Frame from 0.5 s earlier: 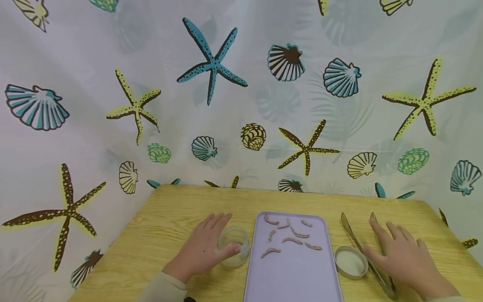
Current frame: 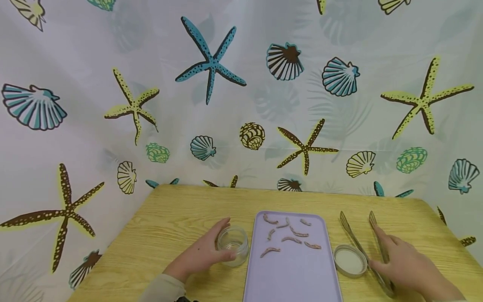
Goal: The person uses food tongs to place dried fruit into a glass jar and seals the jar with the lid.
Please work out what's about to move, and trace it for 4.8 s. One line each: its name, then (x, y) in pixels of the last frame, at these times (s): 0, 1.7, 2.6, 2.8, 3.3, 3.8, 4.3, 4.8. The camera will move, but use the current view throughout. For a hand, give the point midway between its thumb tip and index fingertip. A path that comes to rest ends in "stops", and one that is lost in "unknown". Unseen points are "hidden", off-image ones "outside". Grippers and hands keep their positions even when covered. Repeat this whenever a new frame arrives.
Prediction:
metal food tongs: (370, 253) (377, 234) (319, 226) (313, 225) (304, 229) stops
right hand: (344, 233) (361, 234) (308, 224) (302, 224) (291, 225) (291, 226) (295, 228) (297, 226)

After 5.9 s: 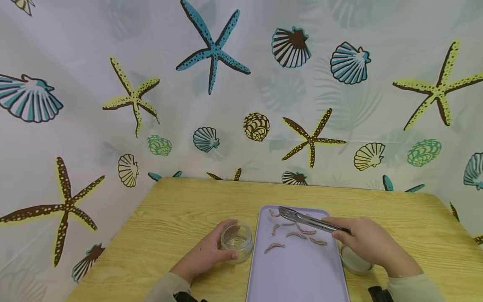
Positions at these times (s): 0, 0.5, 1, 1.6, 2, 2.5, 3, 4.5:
metal food tongs: (315, 222) (303, 222) (289, 229) (288, 232) (295, 230) (301, 232) (305, 232) (304, 229)
curved dried fruit strip: (275, 216) (256, 213) (241, 225) (238, 240) stops
right hand: (306, 219) (297, 219) (287, 226) (284, 228) (289, 226) (293, 226) stops

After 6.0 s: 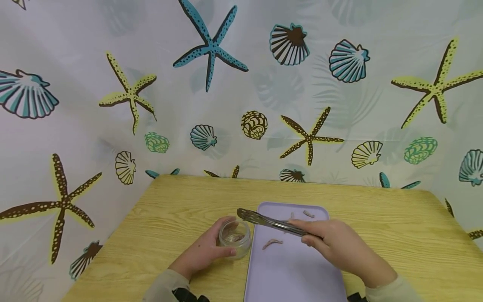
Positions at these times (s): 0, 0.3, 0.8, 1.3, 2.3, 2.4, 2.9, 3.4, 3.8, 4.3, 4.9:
metal food tongs: (278, 224) (272, 229) (279, 229) (308, 217) (316, 223) (315, 223) (315, 219) (314, 215) (310, 213) (296, 216) (277, 230)
bent dried fruit strip: (291, 216) (291, 216) (291, 216) (291, 216) (291, 216) (289, 219) (289, 214) (286, 209) (283, 205) (266, 208) (245, 224)
right hand: (277, 222) (272, 227) (276, 225) (299, 215) (307, 219) (306, 219) (306, 217) (305, 213) (303, 211) (291, 214) (276, 226)

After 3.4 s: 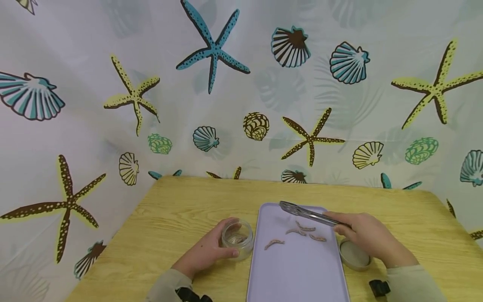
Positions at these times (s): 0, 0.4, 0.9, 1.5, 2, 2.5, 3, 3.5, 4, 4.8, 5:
metal food tongs: (315, 216) (312, 214) (298, 216) (279, 230) (288, 224) (311, 213) (326, 213) (336, 217) (339, 219) (339, 216) (337, 215)
bent dried fruit strip: (288, 209) (285, 205) (268, 208) (248, 223) hidden hidden hidden hidden hidden hidden hidden
right hand: (307, 214) (305, 212) (293, 215) (278, 226) (283, 221) (303, 211) (317, 211) (324, 214) (326, 217) (327, 214) (325, 213)

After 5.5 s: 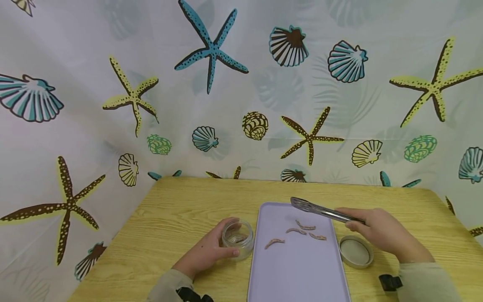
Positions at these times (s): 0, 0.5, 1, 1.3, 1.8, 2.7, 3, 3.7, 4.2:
metal food tongs: (327, 212) (312, 215) (284, 228) (276, 233) (273, 233) (314, 230) (323, 232) (329, 235) (327, 235)
small dried fruit strip: (297, 205) (280, 207) (250, 223) (243, 228) hidden hidden hidden hidden hidden
right hand: (318, 210) (305, 212) (280, 224) (274, 229) (274, 229) (307, 226) (314, 229) (319, 231) (319, 231)

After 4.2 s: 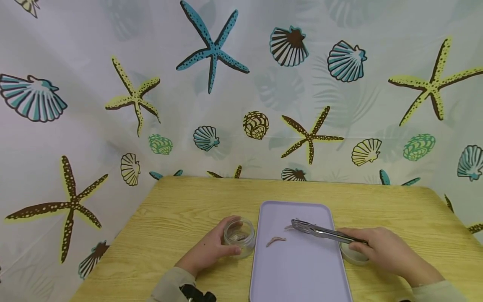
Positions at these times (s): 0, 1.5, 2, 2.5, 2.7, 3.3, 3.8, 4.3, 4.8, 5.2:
metal food tongs: (328, 233) (292, 226) (280, 230) (282, 229) (286, 228) (301, 230) (309, 235) stops
arched dried fruit strip: (294, 226) (252, 221) (241, 226) hidden hidden hidden hidden hidden hidden hidden
right hand: (319, 229) (287, 223) (277, 224) (278, 223) (282, 223) (296, 225) (303, 228) stops

